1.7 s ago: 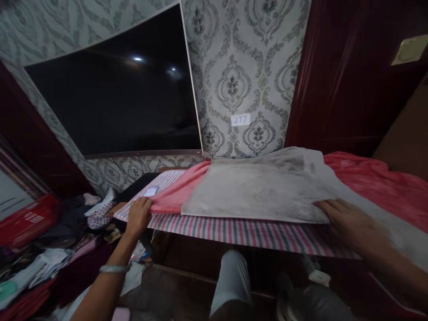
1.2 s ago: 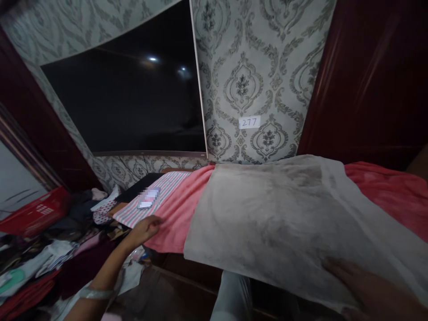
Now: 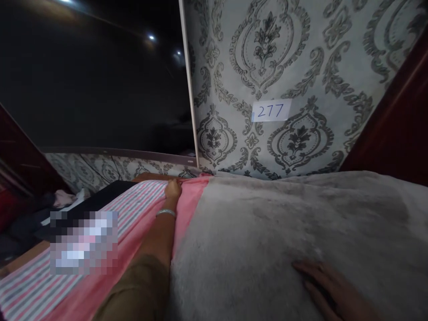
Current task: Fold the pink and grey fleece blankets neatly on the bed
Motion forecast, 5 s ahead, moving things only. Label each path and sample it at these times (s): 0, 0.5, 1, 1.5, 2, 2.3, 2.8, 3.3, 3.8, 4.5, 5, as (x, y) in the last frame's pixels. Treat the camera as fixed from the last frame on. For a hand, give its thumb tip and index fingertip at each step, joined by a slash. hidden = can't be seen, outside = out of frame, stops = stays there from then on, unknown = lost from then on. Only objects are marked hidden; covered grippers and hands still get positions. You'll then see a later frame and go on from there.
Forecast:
grey fleece blanket: (294, 245) (294, 245) (294, 245) (295, 243) (297, 241) (298, 244) (322, 299) (329, 309) (333, 304) (327, 303) (317, 306)
pink fleece blanket: (186, 210) (181, 218) (125, 289) stops
left hand: (180, 181)/(179, 181) (192, 186)/(191, 184) (229, 198)/(228, 190) (224, 174)/(219, 173) (221, 167)/(220, 168) (223, 169)/(218, 168) (266, 238)/(264, 216) (179, 276)/(183, 248) (164, 316)/(159, 273) outside/(149, 293) outside/(148, 283)
right hand: (305, 283)/(292, 268) (304, 278)/(290, 265) (305, 278)/(290, 265) (306, 277)/(290, 263) (307, 278)/(291, 263) (307, 275)/(291, 262) (301, 281)/(286, 251) outside unknown

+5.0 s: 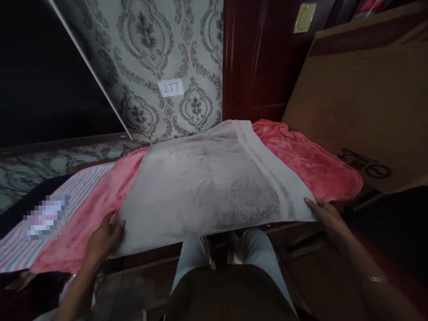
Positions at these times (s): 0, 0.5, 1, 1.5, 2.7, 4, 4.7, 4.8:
left hand: (121, 221)/(115, 213) (114, 219)/(111, 214) (187, 183)/(185, 173) (193, 161)/(191, 153) (149, 171)/(149, 167) (145, 174)/(145, 172) (135, 165)/(132, 163) (136, 165)/(134, 164)
right hand: (303, 199)/(302, 202) (317, 200)/(315, 202) (230, 180)/(228, 170) (217, 163)/(215, 154) (245, 155)/(245, 151) (223, 165)/(223, 163) (192, 174)/(189, 160) (190, 173)/(188, 166)

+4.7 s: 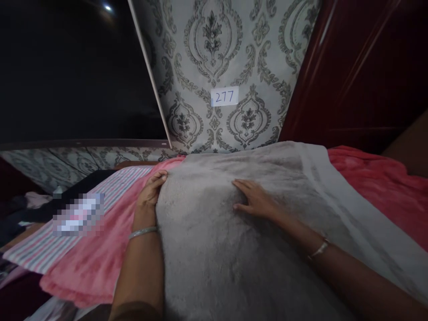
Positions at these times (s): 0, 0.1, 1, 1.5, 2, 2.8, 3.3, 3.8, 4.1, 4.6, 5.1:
grey fleece blanket: (251, 223) (251, 224) (253, 217) (253, 215) (256, 213) (258, 236) (259, 252) (259, 253) (264, 255) (266, 256) (255, 247)
left hand: (169, 179)/(166, 175) (170, 180)/(168, 176) (215, 192)/(211, 196) (215, 186)/(212, 189) (207, 187)/(208, 187) (183, 198)/(182, 200) (151, 240)/(161, 234) (157, 249)/(163, 233) (155, 248)/(162, 240) (154, 204)/(157, 203) (146, 212)/(156, 205)
right hand: (234, 206)/(232, 185) (231, 203)/(229, 192) (245, 192)/(245, 192) (307, 214)/(303, 195) (321, 200)/(318, 202) (354, 217)/(340, 214) (385, 288)/(370, 268) (426, 306)/(395, 277) (427, 314)/(391, 277) (419, 294)/(404, 282) (415, 288)/(392, 256)

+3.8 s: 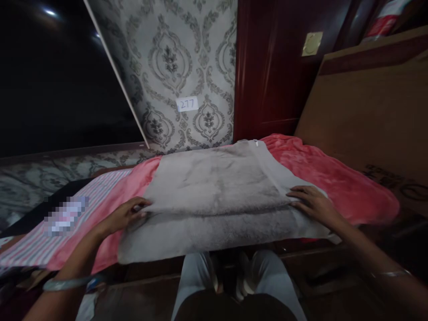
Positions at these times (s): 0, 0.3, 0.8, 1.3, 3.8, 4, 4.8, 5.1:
left hand: (150, 212)/(153, 206) (149, 213)/(153, 211) (143, 186)/(145, 185) (138, 193)/(144, 190) (136, 170)/(138, 173) unknown
right hand: (292, 202)/(286, 196) (293, 206)/(286, 197) (290, 198)/(290, 198) (289, 196)/(285, 187) (294, 153)/(289, 153) (293, 166)/(292, 165) (306, 213)/(304, 194) (314, 211)/(305, 195)

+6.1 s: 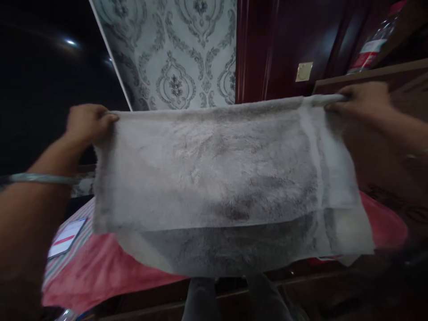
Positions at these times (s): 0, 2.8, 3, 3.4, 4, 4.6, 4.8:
grey fleece blanket: (224, 183) (219, 205) (226, 209) (228, 208) (233, 209) stops
left hand: (115, 114)/(105, 115) (183, 218)/(189, 209) (160, 220)/(167, 211) (155, 219)/(164, 215) (149, 255)/(160, 246) (142, 266)/(157, 250) (147, 263)/(160, 246)
right hand: (327, 95)/(329, 98) (291, 204)/(282, 195) (294, 202)/(283, 197) (294, 201)/(285, 198) (316, 220)/(305, 214) (326, 227)/(315, 220) (319, 227)/(311, 219)

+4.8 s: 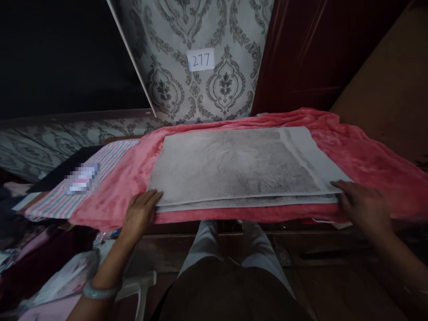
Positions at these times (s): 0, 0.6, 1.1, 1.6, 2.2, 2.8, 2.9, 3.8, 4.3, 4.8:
left hand: (152, 205)/(164, 193) (221, 179)/(222, 184) (220, 180)/(222, 182) (219, 181)/(223, 181) (220, 181)/(223, 181) (229, 191)/(232, 182) (238, 202)/(243, 191) (241, 193)/(243, 194) (241, 194)/(243, 197) (229, 206)/(236, 206)
right hand: (335, 190)/(326, 182) (254, 190)/(246, 185) (246, 191)/(242, 195) (244, 192)/(241, 195) (250, 190)/(243, 191) (250, 189)/(248, 191) (250, 188)/(247, 190) (247, 186)/(246, 190) (249, 194)/(255, 203) (279, 211)/(273, 210)

